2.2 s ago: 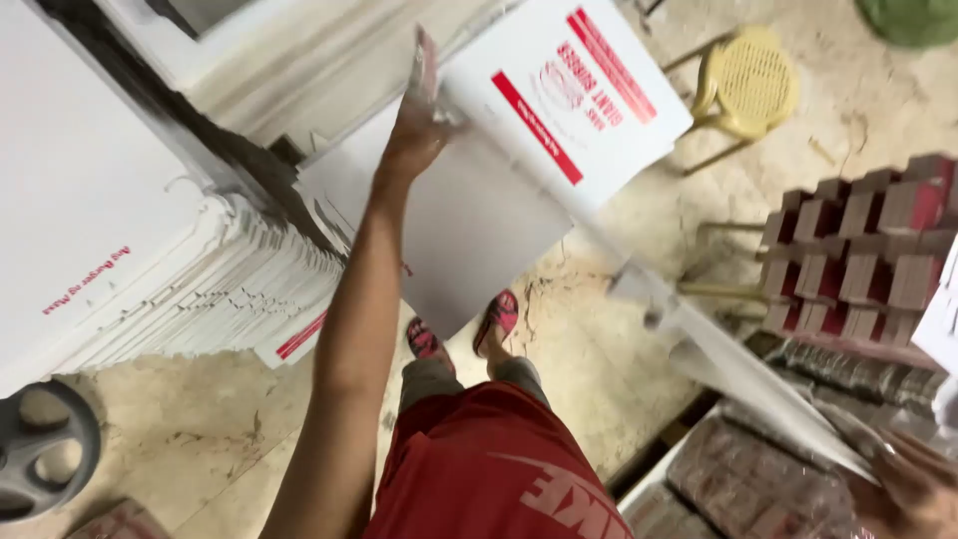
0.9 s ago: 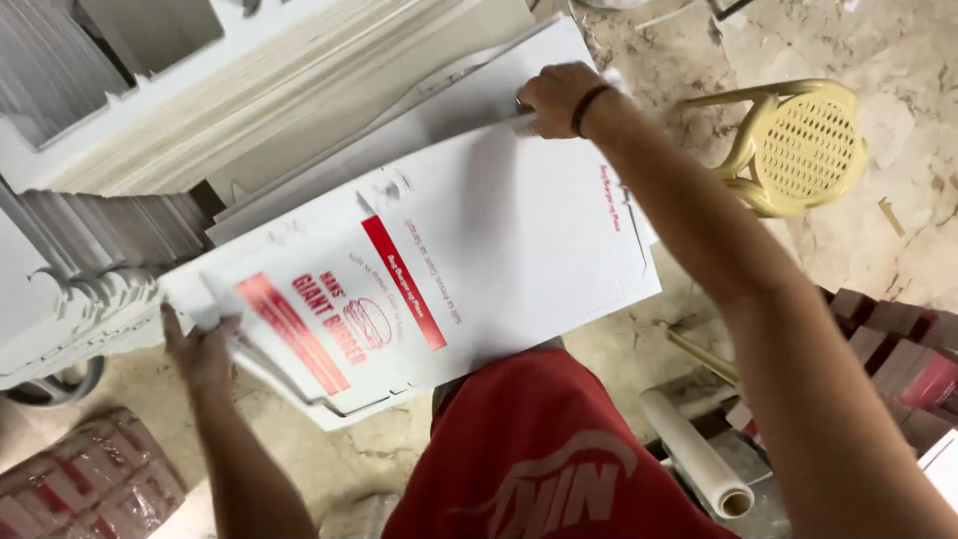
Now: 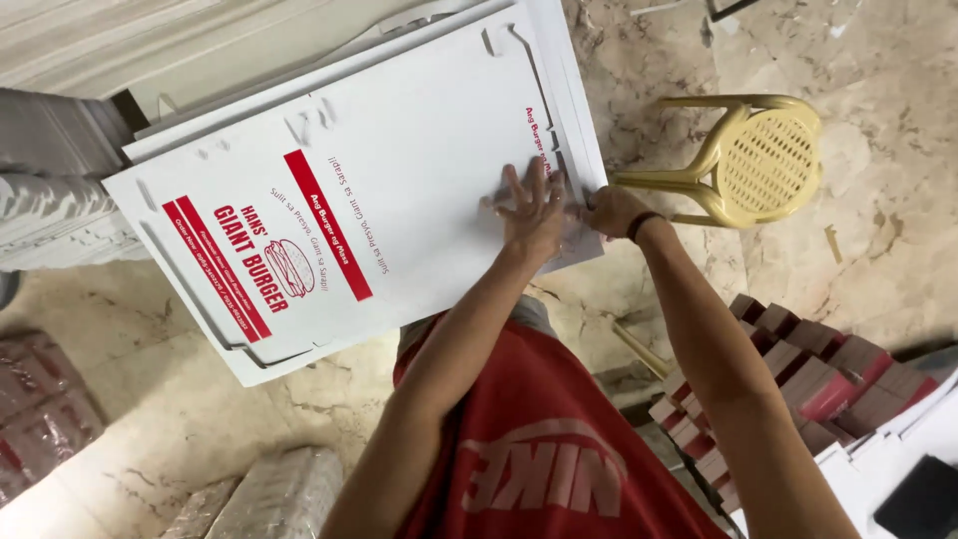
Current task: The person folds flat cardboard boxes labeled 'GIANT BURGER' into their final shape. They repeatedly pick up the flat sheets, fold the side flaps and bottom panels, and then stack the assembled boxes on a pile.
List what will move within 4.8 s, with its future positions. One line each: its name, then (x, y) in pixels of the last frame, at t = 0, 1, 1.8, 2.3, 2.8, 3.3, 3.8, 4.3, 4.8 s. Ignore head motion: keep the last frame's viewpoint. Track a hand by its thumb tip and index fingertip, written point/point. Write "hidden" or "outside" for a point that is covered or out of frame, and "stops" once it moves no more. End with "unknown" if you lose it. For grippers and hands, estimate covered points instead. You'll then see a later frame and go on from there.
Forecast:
bunch of printed burger box blanks: (359, 202) (356, 202) (361, 206) (372, 191) (423, 182) (436, 181) (433, 188) stops
left hand: (549, 239)/(559, 180) (553, 224)/(553, 172) (541, 237)/(562, 180) (528, 236)/(533, 192) (395, 301)/(410, 240) (385, 291)/(417, 232) (386, 285)/(414, 232) (375, 280)/(410, 231) (387, 278)/(409, 229)
right hand: (579, 213)/(589, 216) (569, 228)/(583, 258) (574, 231)/(571, 266) (582, 263)/(595, 260) (395, 286)/(415, 291) (430, 298)/(418, 314) (412, 299)/(408, 327) (396, 295)/(412, 294) (385, 302)/(406, 297)

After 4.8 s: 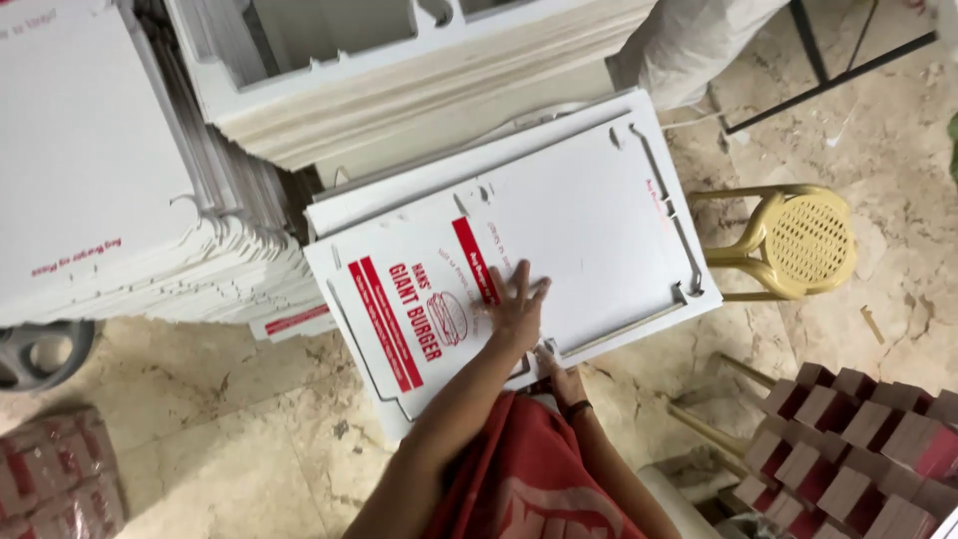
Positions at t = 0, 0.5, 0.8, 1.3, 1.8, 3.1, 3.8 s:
bunch of printed burger box blanks: (512, 266) (500, 278) (494, 280) (536, 270) (514, 262) stops
white cardboard offcut frame: hidden hidden hidden (557, 362) (553, 361) outside (452, 33)
left hand: (525, 323)/(546, 280) (365, 395)/(371, 367) (386, 380)/(384, 372) (387, 376)/(392, 388) (357, 386)/(359, 399) outside (247, 15)/outside
right hand: (531, 341)/(537, 343) (669, 278)/(679, 291) (670, 210)/(679, 211) (668, 201)/(686, 213) (703, 188)/(712, 204) outside outside

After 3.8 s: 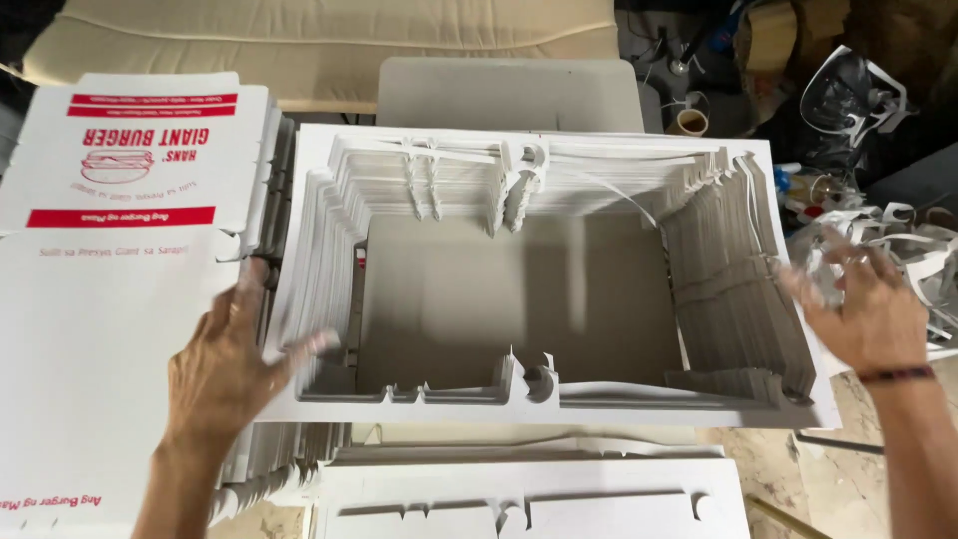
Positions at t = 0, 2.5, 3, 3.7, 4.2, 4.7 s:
bunch of printed burger box blanks: (524, 524) (524, 524) (524, 524) (524, 524) (524, 524) outside
white cardboard offcut frame: (531, 404) (537, 383) (539, 387) (533, 393) (533, 392) (510, 378)
right hand: (780, 278)/(807, 267) (793, 222)/(788, 213) (756, 217)/(779, 221) (721, 419)/(724, 394) (724, 416)/(713, 385) (766, 525)/(787, 509)

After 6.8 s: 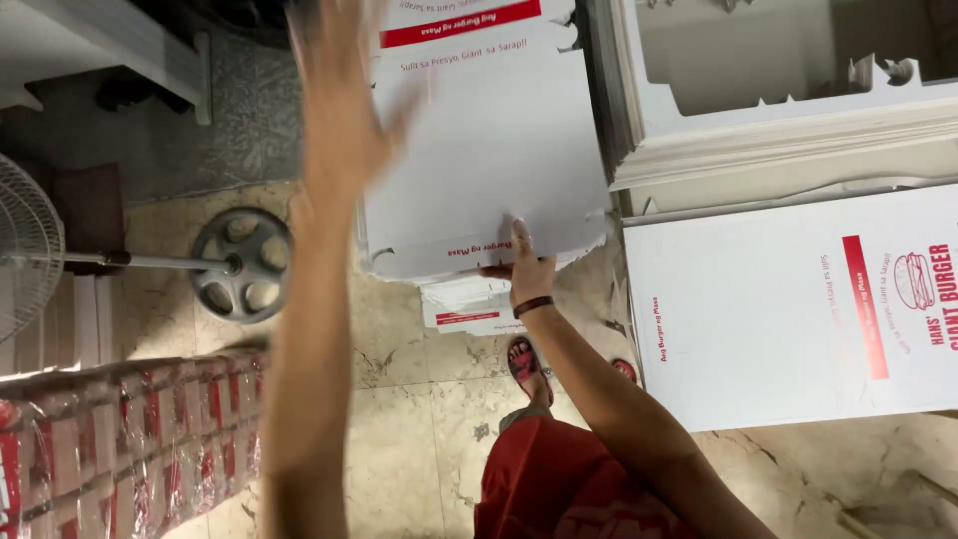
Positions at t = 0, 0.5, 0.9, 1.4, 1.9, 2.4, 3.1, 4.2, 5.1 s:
bunch of printed burger box blanks: (479, 112) (472, 91) (551, 106) (621, 194) stops
bunch of printed burger box sheets: (816, 307) (816, 307) (828, 309) (832, 304) (855, 310) (822, 302) (863, 314) (834, 313) (852, 303)
left hand: (399, 126)/(346, 61) (390, 249)/(366, 228) (418, 289)/(391, 280) (682, 398)/(657, 377) (651, 382)/(633, 377) (668, 400)/(643, 387) (676, 388)/(645, 373) (679, 386)/(652, 371) (732, 400)/(720, 412)
right hand: (516, 239)/(523, 231) (509, 215)/(508, 224) (664, 358)/(657, 360) outside outside outside outside outside outside

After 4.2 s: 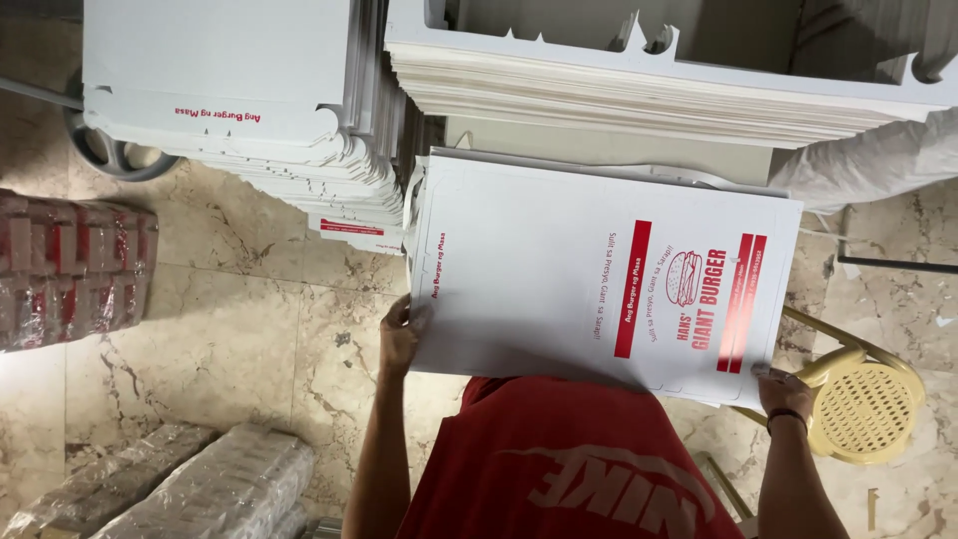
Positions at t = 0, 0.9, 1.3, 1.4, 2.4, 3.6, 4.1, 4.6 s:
bunch of printed burger box sheets: (599, 281) (614, 277) (603, 278) (603, 280) (587, 275) (587, 283) (591, 284) (589, 300)
left hand: (426, 311)/(415, 294) (455, 331)/(448, 340) (434, 316)/(407, 298) (440, 317)/(410, 298) (444, 318)/(419, 308) (433, 321)/(409, 305) (410, 344)/(433, 316) (431, 369)/(441, 355)
right hand: (771, 376)/(777, 375) (761, 365)/(775, 372) (759, 360)/(768, 369) (759, 363)/(769, 369) (755, 372)/(763, 372) (750, 372)/(759, 367) (757, 365)/(765, 365) (761, 423)/(722, 425)

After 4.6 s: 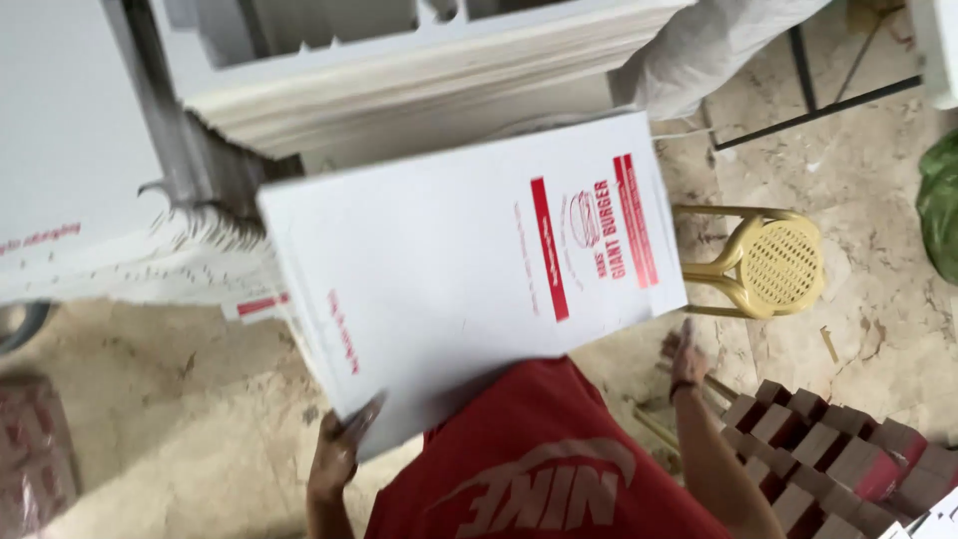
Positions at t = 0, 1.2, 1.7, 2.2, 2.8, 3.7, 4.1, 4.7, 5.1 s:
bunch of printed burger box sheets: (479, 269) (519, 303) (570, 287) (540, 228) (533, 225) (491, 269) (491, 267) (502, 254) (496, 261)
left hand: (377, 399)/(382, 381) (395, 441)/(382, 423) (190, 425)/(204, 394) (159, 302)/(168, 286) (134, 327)/(120, 299) (354, 379)/(330, 370) (577, 288)/(540, 251) (671, 259)/(609, 213) (658, 319)/(651, 273)
right hand: (693, 312)/(666, 329) (699, 309)/(696, 300) (890, 158)/(870, 178) (894, 134)/(840, 201) (898, 153)/(876, 141) (689, 310)/(671, 305) (673, 313)/(665, 313) (680, 312)/(682, 341) (687, 303)/(671, 323)

